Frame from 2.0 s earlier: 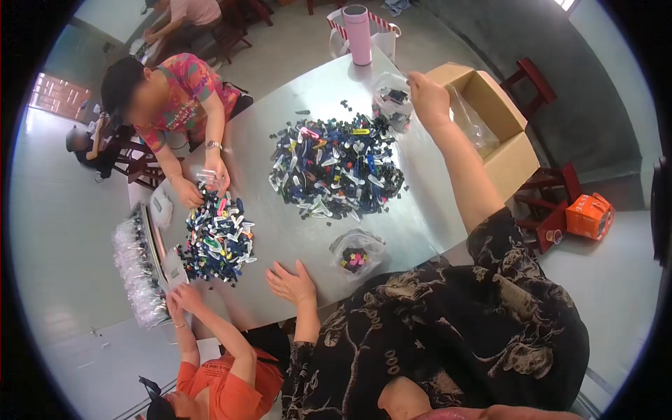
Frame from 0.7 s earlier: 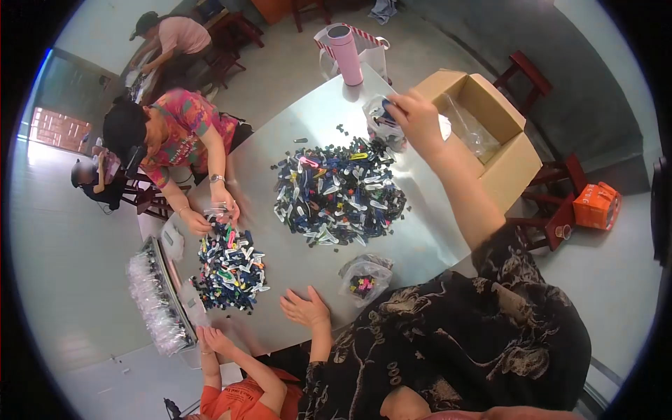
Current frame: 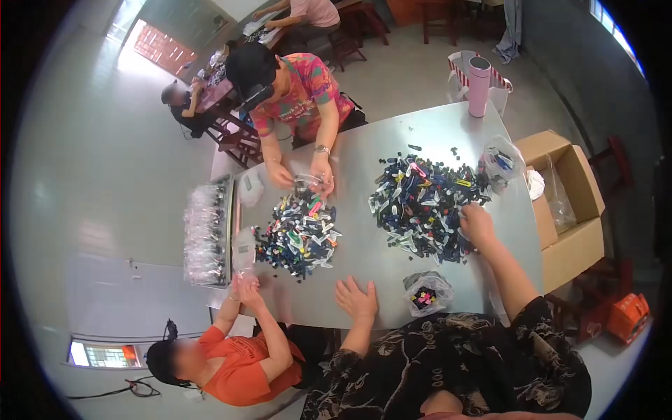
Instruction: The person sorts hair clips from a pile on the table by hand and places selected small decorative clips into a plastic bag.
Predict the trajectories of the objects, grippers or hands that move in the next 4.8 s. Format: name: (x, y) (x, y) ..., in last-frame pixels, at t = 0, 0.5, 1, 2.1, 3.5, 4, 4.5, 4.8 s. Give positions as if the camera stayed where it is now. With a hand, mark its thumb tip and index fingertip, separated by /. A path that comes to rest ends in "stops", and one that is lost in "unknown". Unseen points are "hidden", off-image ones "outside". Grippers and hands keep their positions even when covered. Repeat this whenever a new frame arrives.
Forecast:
right hand: (463, 220)/(463, 215) (465, 219)/(464, 217) (488, 197)/(489, 191) (452, 201)/(456, 191) (435, 215)/(439, 210) (454, 226)/(467, 211) (446, 245)/(444, 223) (435, 253)/(425, 235)

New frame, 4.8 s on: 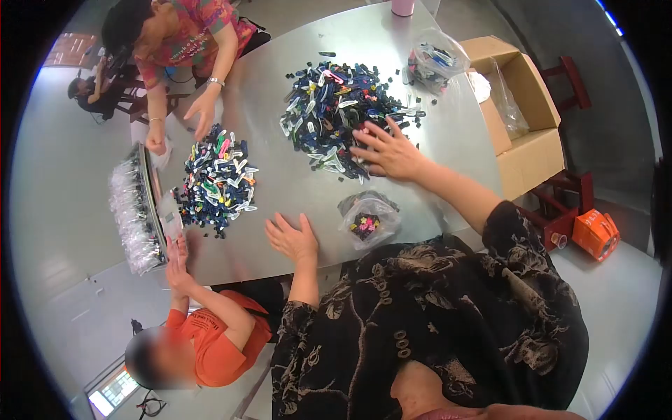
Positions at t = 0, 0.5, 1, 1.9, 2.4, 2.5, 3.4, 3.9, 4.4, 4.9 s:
right hand: (369, 170)/(353, 151) (349, 173)/(331, 162) (349, 179)/(346, 175) (385, 226)/(391, 204) (408, 164)/(412, 159) (406, 153)/(410, 150) (402, 166)/(409, 162) (403, 162)/(405, 161) (407, 165)/(408, 162) (403, 162)/(402, 157)

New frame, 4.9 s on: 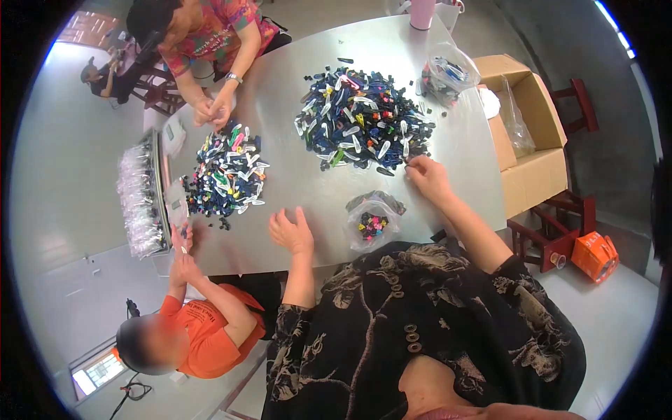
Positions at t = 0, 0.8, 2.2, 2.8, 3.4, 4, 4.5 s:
left hand: (301, 209)/(281, 209) (320, 171)/(316, 170) (357, 231)/(349, 215) (352, 210)/(353, 210) (348, 200)/(352, 203) (338, 196)/(346, 196) (365, 154)/(363, 150)
right hand: (410, 169)/(410, 164) (439, 178)/(441, 178) (413, 154)/(416, 146) (389, 175)/(386, 169) (389, 112)/(392, 110) (400, 138)/(401, 132) (402, 132)/(403, 129)

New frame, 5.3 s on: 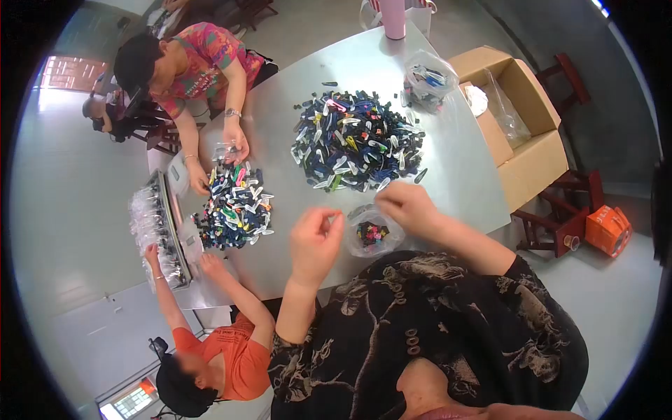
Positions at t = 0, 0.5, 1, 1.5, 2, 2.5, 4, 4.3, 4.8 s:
left hand: (338, 217)/(335, 215) (354, 223)/(344, 218) (386, 157)/(387, 149) (366, 236)/(360, 228) (342, 220)/(336, 217) (350, 159)/(349, 153) (341, 171)/(337, 169) (346, 152)/(340, 152) (325, 162)/(324, 160)
right hand: (380, 205)/(380, 201) (378, 150)/(378, 144) (388, 155)/(388, 155) (394, 173)/(392, 173) (384, 165)/(383, 161) (375, 154)/(375, 150) (383, 153)/(380, 143) (389, 155)/(386, 148) (370, 221)/(361, 215)

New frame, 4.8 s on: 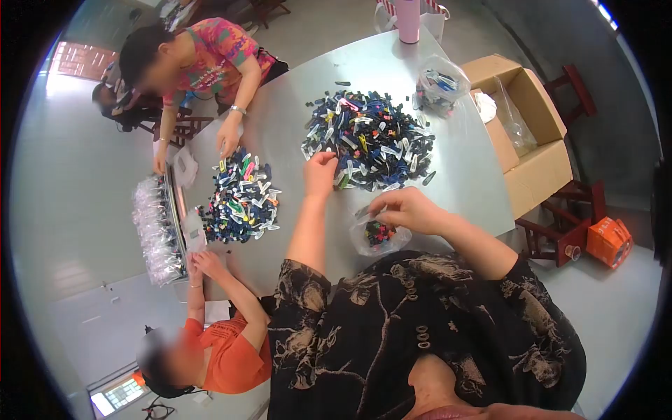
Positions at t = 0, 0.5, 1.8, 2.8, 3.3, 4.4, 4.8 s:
left hand: (335, 159)/(334, 157) (368, 229)/(362, 227) (374, 234)/(370, 223) (356, 236)/(351, 229) (350, 234)/(346, 227) (388, 173)/(389, 168) (376, 168)/(374, 167)
right hand: (380, 218)/(371, 212) (404, 194)/(398, 189) (389, 219)/(385, 212) (380, 243)/(379, 235) (410, 181)/(411, 175) (410, 175)/(407, 168) (408, 175)/(407, 172)

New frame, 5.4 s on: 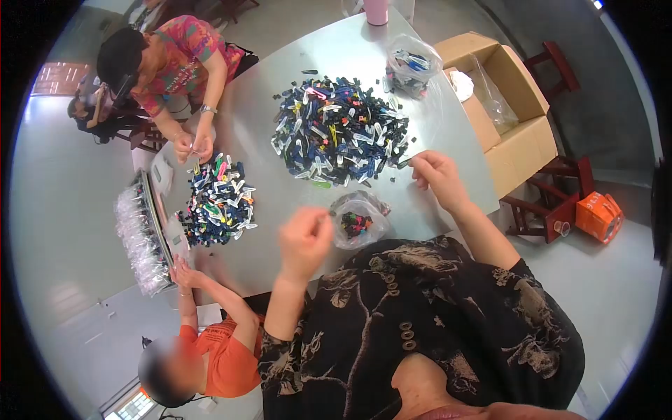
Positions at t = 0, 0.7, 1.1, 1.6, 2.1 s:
left hand: (327, 218)/(326, 212) (326, 228)/(322, 220) (318, 233)/(314, 227) (315, 232)/(312, 227) (306, 237)/(304, 234)
right hand: (414, 163)/(409, 165) (374, 236)/(369, 226) (401, 179)/(401, 169) (365, 216)/(358, 204) (408, 172)/(406, 168)

